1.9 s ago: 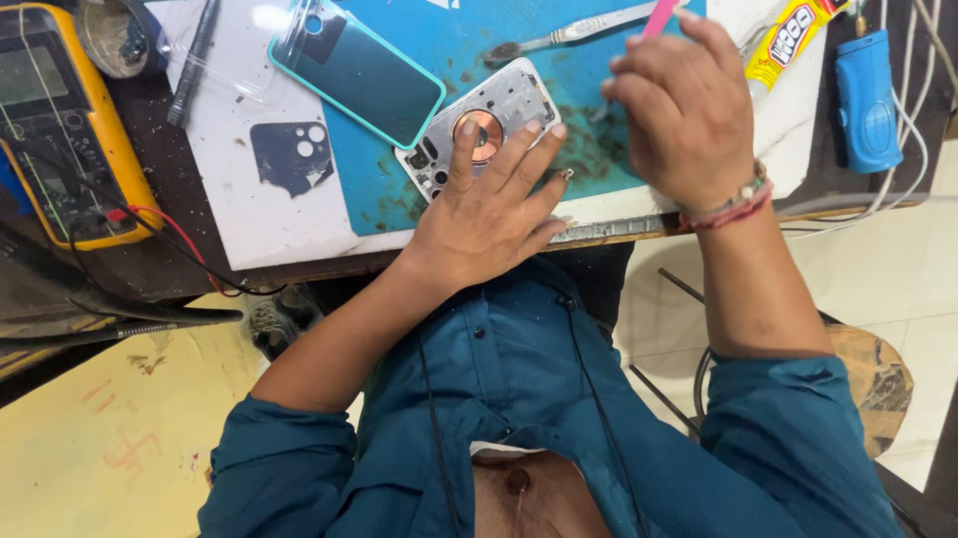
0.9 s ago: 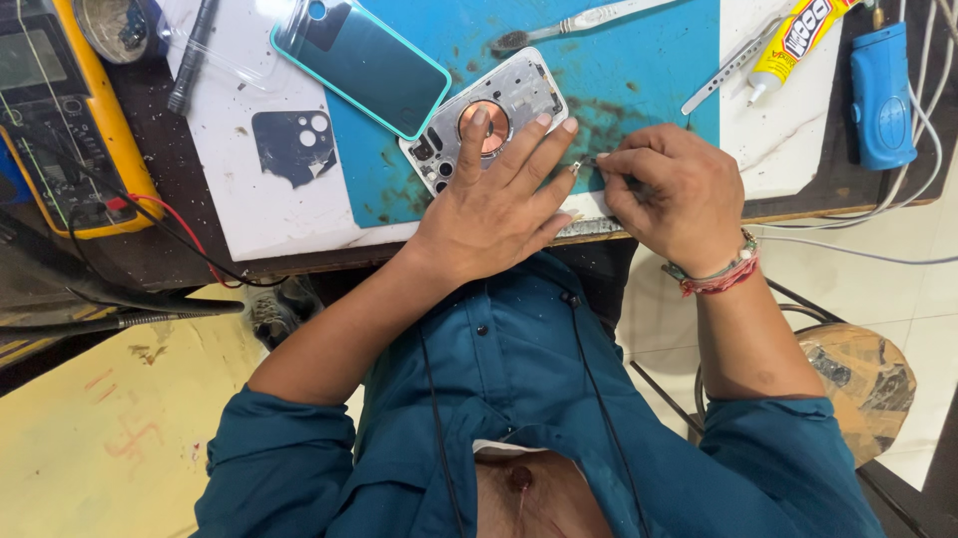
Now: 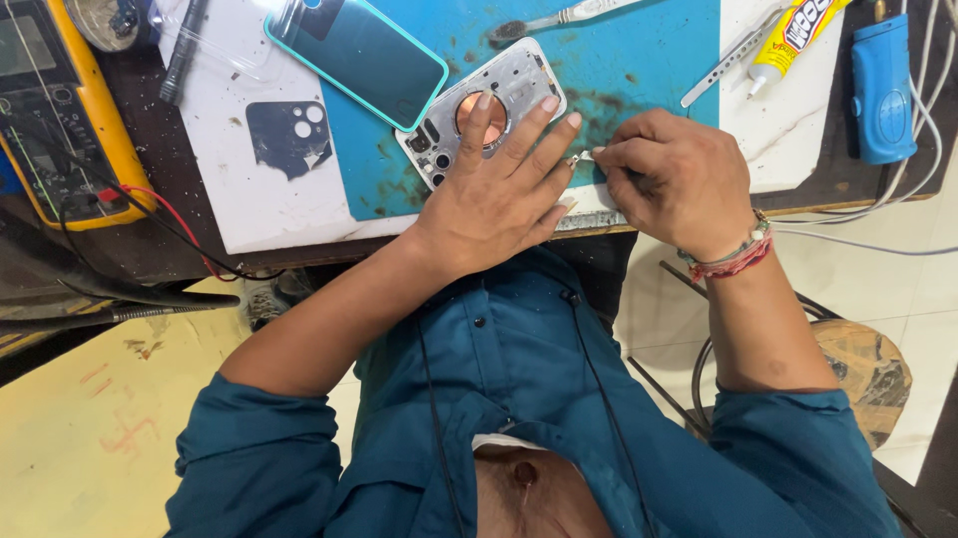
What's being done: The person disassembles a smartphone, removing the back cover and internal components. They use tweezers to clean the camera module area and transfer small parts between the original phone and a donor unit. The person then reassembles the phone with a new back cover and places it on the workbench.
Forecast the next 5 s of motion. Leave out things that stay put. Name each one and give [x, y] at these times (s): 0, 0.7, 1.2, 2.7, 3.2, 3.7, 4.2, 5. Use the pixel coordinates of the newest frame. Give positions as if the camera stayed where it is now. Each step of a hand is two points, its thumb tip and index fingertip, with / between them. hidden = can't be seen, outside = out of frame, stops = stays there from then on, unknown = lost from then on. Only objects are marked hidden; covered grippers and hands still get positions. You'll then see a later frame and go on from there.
white phone body with exposed copper coil: [481, 118] [481, 115] [485, 113] [472, 117] [472, 117] [478, 124] [488, 138] [500, 145]
left hand: [561, 207]/[557, 165] [564, 205]/[559, 161] [567, 206]/[562, 160] [491, 251]/[485, 227] [442, 208]/[385, 188] [464, 205]/[402, 141] [492, 218]/[416, 143] [487, 235]/[422, 179]
right hand: [611, 171]/[602, 158] [613, 164]/[608, 153] [629, 146]/[628, 134] [508, 234]/[527, 208] [588, 144]/[607, 142] [603, 125]/[614, 119] [558, 163]/[540, 132] [532, 175]/[539, 130]

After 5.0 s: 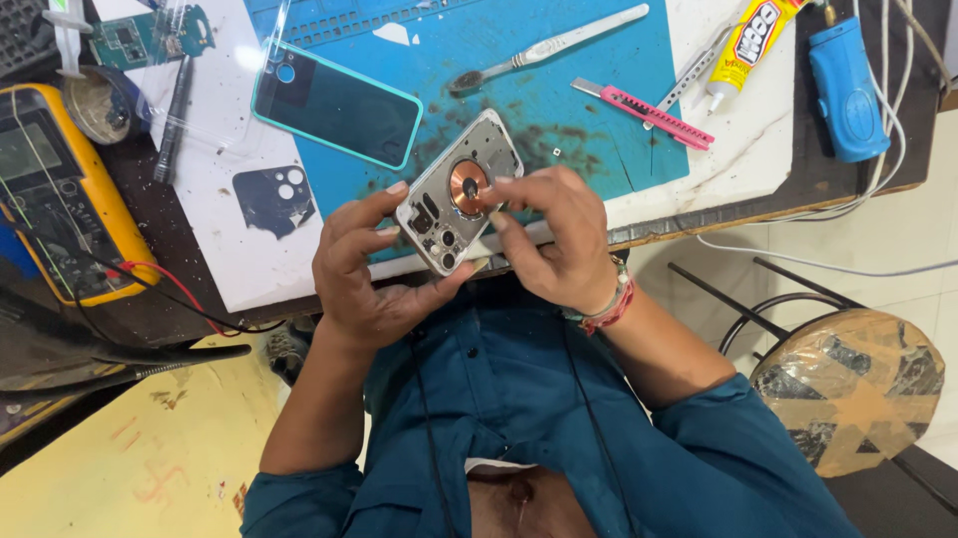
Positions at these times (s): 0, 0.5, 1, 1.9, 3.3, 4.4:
white phone body with exposed copper coil: [463, 191] [458, 198] [445, 195] [439, 191] [438, 198] [439, 199]
left hand: [465, 270]/[394, 228] [470, 280]/[399, 257] [447, 273]/[366, 247] [439, 269]/[364, 248] [438, 267]/[361, 253] [443, 271]/[367, 258]
right hand: [500, 212]/[498, 175] [482, 214]/[484, 158] [500, 196]/[505, 178] [453, 218]/[424, 197] [464, 212]/[459, 186] [474, 205]/[477, 185]

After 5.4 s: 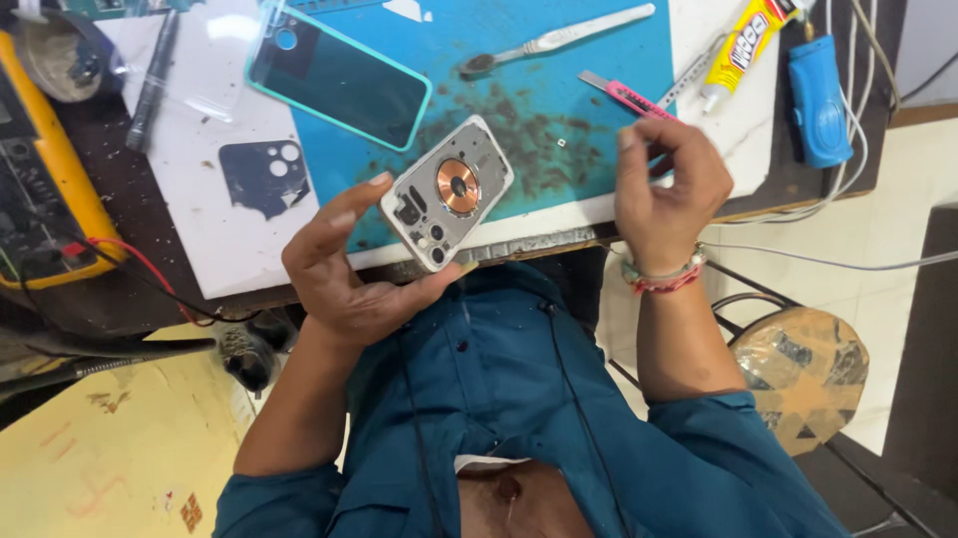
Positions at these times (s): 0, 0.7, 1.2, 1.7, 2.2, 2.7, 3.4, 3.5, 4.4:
white phone body with exposed copper coil: [448, 191] [471, 187] [473, 189] [475, 193] [474, 192] [476, 191] stops
perforated metal tweezers: [692, 72] [805, 47] [580, 209] [577, 204] [596, 192] [583, 193] [573, 233] [570, 239] [575, 221]
yellow glue tube: [745, 43] [762, 39] [760, 61] stops
left hand: [451, 280]/[359, 208] [478, 266]/[396, 172] [476, 268]/[396, 182] [480, 276]/[397, 188] [477, 273]/[398, 189] [481, 276]/[402, 192] [487, 279]/[409, 193] [488, 280]/[408, 196] [490, 281]/[412, 201]
right hand: [632, 133]/[642, 131] [753, 51]/[775, 35] [557, 209]/[561, 193] [549, 206]/[554, 194] [563, 191]/[572, 179] [547, 197]/[553, 190] [542, 221]/[555, 209] [538, 226]/[551, 213] [548, 213]/[554, 204]

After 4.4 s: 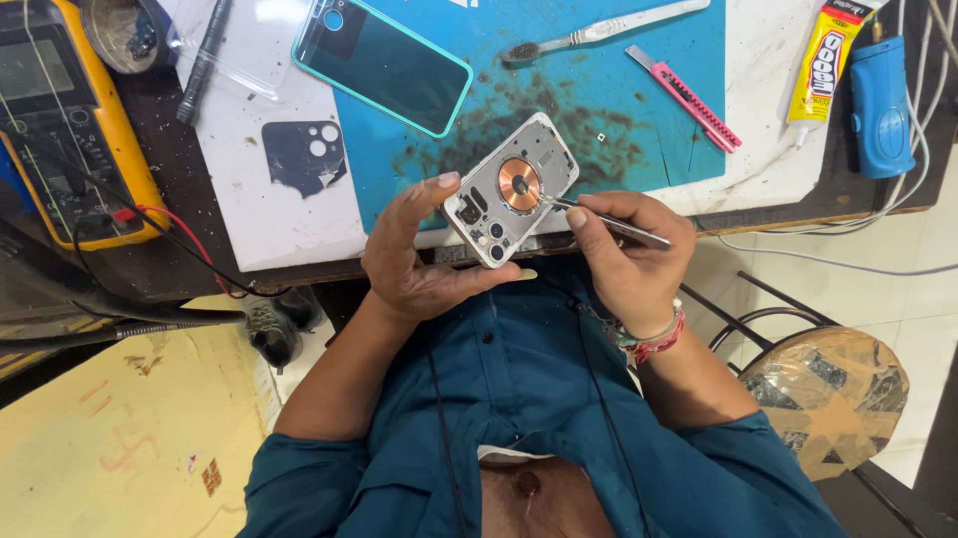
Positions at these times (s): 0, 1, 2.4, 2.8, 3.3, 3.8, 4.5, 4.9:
white phone body with exposed copper coil: [512, 188] [513, 190] [488, 202] [516, 187] [446, 174] [448, 182] [402, 173] [385, 168]
perforated metal tweezers: [608, 221] [612, 179] [733, 25] [750, 16] stops
white toothbrush: [606, 28] [606, 28] [606, 28] [606, 28] [599, 72] [512, 217] [530, 236] [507, 264]
left hand: [515, 276]/[443, 187] [515, 275]/[444, 189] [504, 285]/[391, 178] [537, 252]/[474, 106] [336, 130]/[460, 82] [338, 144]/[458, 90] [278, 146]/[394, 77] [249, 161]/[362, 74]
right hand: [580, 211]/[587, 201] [609, 181]/[611, 157] [730, 18]/outside [671, 74]/[666, 38] [639, 125]/[637, 88] [531, 232]/[525, 216] [555, 248]/[546, 234] [554, 264]/[532, 251]

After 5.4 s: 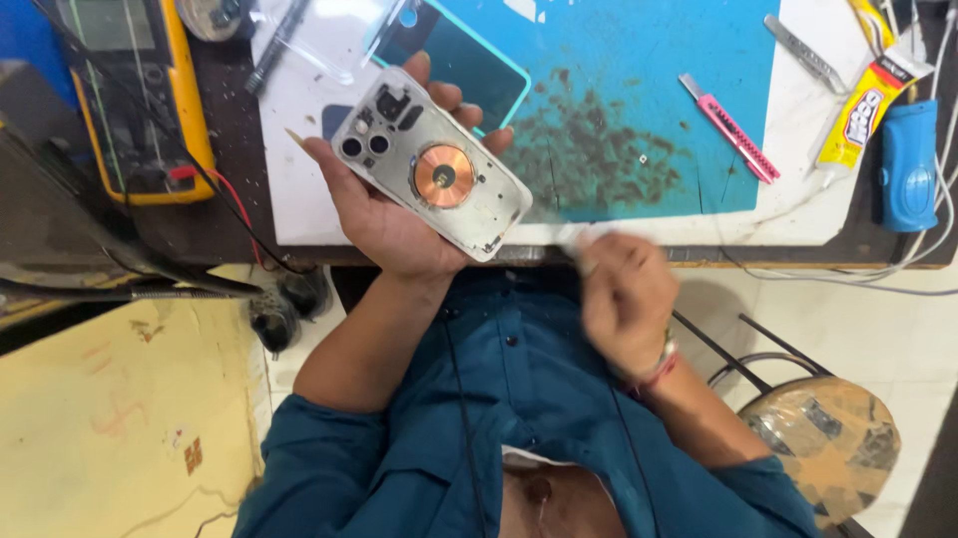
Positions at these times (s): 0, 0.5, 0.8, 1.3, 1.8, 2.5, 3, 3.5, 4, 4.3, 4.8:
white phone body with exposed copper coil: [433, 164] [437, 161] [447, 170] [512, 217] [514, 223] [511, 192] [460, 175] [447, 160] [436, 167] [293, 184] [503, 232]
white toothbrush: [575, 236] [626, 193] [571, 230] [575, 162] [594, 179] [503, 231] [512, 262] [590, 240] [508, 328] [734, 130] [786, 62]
left hand: [304, 138]/[424, 65] [306, 139]/[432, 79] [324, 149]/[445, 86] [415, 165]/[541, 134] [425, 158]/[549, 135] [415, 167]/[510, 111] [336, 152]/[448, 87] [309, 133]/[430, 65] [292, 144]/[406, 72] [126, 225]/[214, 101] [369, 202]/[443, 96]
right hand: [587, 256]/[577, 237] [630, 238]/[628, 220] [586, 256]/[577, 239] [600, 202]/[595, 172] [626, 207]/[616, 180] [544, 262]/[525, 230] [557, 297]/[533, 270] [608, 272]/[597, 259] [558, 325]/[535, 317] [730, 178]/[744, 159] [509, 307]/[522, 220]

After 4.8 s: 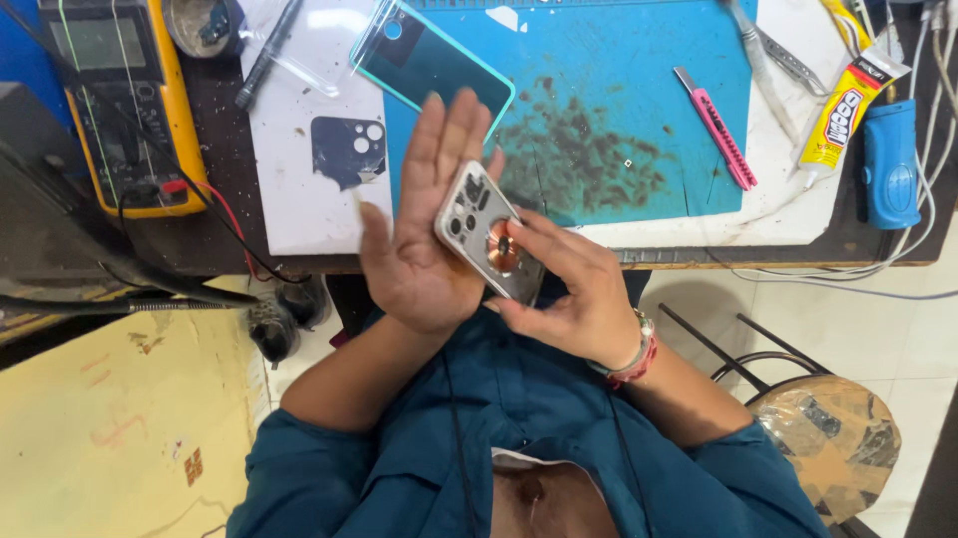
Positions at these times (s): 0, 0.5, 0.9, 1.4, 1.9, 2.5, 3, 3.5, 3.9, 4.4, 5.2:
white phone body with exposed copper coil: [491, 236] [585, 271] [727, 232] [698, 214] [589, 194] [563, 177] stops
clear plastic tray: [314, 37] [324, 29] [522, 90] [598, 182] [584, 192] [562, 177] stops
left hand: [358, 207]/[430, 106] [328, 94]/[318, 53] [428, 195]/[430, 164] [520, 165]/[516, 118] [546, 260]/[521, 130] [513, 223]/[502, 119] [517, 233]/[502, 107] [515, 236]/[485, 106] [505, 224]/[448, 109] [355, 186]/[333, 128] [346, 191]/[331, 136]
right hand: [499, 310]/[510, 224] [642, 305]/[575, 258] [769, 292]/[693, 193] [700, 293]/[714, 210] [617, 239]/[601, 161] [590, 231]/[595, 155] [581, 232]/[597, 149] [642, 168]/[671, 136] [690, 161]/[711, 140] [709, 156]/[729, 143] [776, 156]/[791, 144]

